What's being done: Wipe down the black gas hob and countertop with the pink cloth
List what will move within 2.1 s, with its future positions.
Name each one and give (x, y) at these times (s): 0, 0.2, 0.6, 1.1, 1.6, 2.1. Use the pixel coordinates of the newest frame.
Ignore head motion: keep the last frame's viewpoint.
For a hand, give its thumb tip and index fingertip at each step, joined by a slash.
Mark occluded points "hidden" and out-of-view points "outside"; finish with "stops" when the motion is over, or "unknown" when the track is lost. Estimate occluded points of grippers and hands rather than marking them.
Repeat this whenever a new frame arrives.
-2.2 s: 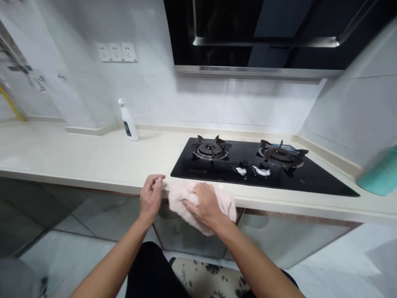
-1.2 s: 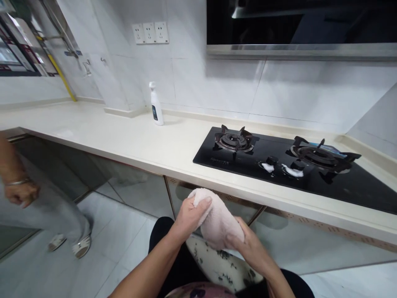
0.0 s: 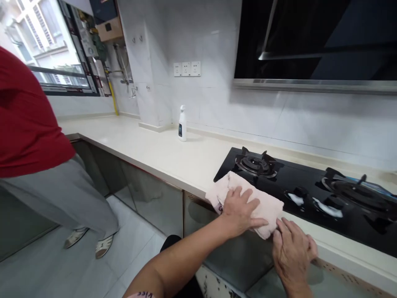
pink cloth: (246, 204) (232, 198) (172, 173) (200, 189) (246, 207) (196, 190)
left hand: (270, 228)/(259, 201) (238, 216)/(233, 194) (171, 171)/(168, 165) (214, 198)/(209, 190) (263, 227)/(259, 201) (194, 199)/(196, 183)

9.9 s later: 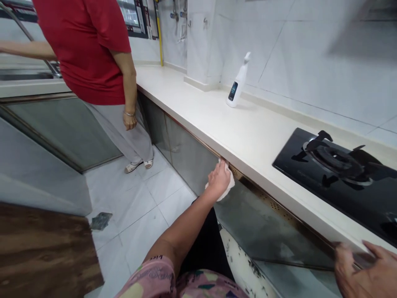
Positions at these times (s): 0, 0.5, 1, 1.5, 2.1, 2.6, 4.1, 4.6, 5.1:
pink cloth: (225, 181) (231, 192) (231, 186) (243, 198) (284, 237) outside (335, 278) outside outside
left hand: (226, 172)/(224, 161) (226, 178)/(222, 167) (230, 171)/(226, 161) (248, 184)/(243, 174) (295, 230)/(291, 213) (363, 295)/(366, 274) (322, 184)/(314, 182) (322, 184)/(313, 181) (333, 189)/(319, 182)

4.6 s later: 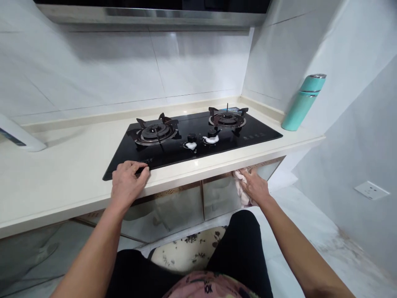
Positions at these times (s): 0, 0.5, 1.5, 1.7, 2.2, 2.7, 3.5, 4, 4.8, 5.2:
pink cloth: (244, 187) (269, 183) (185, 218) (150, 233) (117, 196) (124, 180) (33, 196) (82, 183) (86, 207) (108, 169)
left hand: (146, 169)/(147, 168) (151, 167)/(148, 166) (120, 209)/(132, 196) (117, 243)/(150, 209) (77, 213)/(95, 199) (126, 167)/(119, 156) (41, 175)/(38, 174) (92, 168)/(94, 163) (98, 188)/(107, 178) (115, 154)/(120, 152)
right hand: (241, 180)/(240, 170) (270, 167)/(275, 160) unknown

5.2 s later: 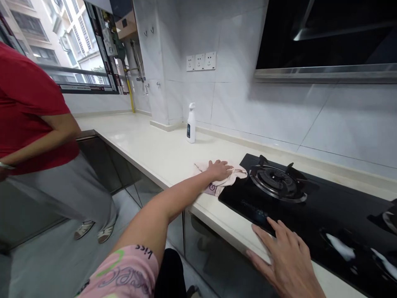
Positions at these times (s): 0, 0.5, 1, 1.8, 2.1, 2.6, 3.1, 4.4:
pink cloth: (220, 177) (222, 181) (221, 205) (250, 228) (243, 231) (206, 207) (184, 184) (179, 183)
left hand: (233, 171)/(234, 169) (237, 181)/(240, 182) (239, 203)/(242, 205) (300, 255)/(294, 251) (287, 265)/(283, 255) (217, 208)/(219, 204) (191, 175)/(189, 165) (187, 178)/(187, 170)
right hand: (253, 247)/(255, 227) (253, 246)/(260, 226) (280, 236)/(280, 220) (309, 243)/(299, 226) (293, 239)/(282, 226) (283, 238)/(277, 227) (276, 240)/(276, 231) (258, 246)/(255, 229)

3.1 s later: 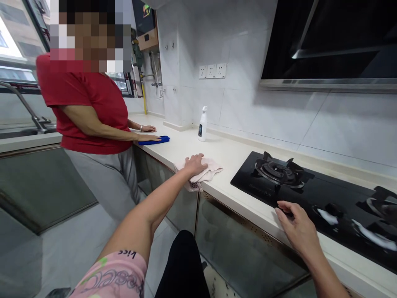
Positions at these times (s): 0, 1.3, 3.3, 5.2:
pink cloth: (200, 172) (195, 172) (235, 153) (222, 150)
left hand: (206, 165)/(204, 157) (202, 167)/(201, 162) (246, 155)/(244, 151) (232, 147)/(226, 143)
right hand: (277, 209)/(277, 206) (262, 219)/(260, 208) (261, 219)/(258, 209) unknown

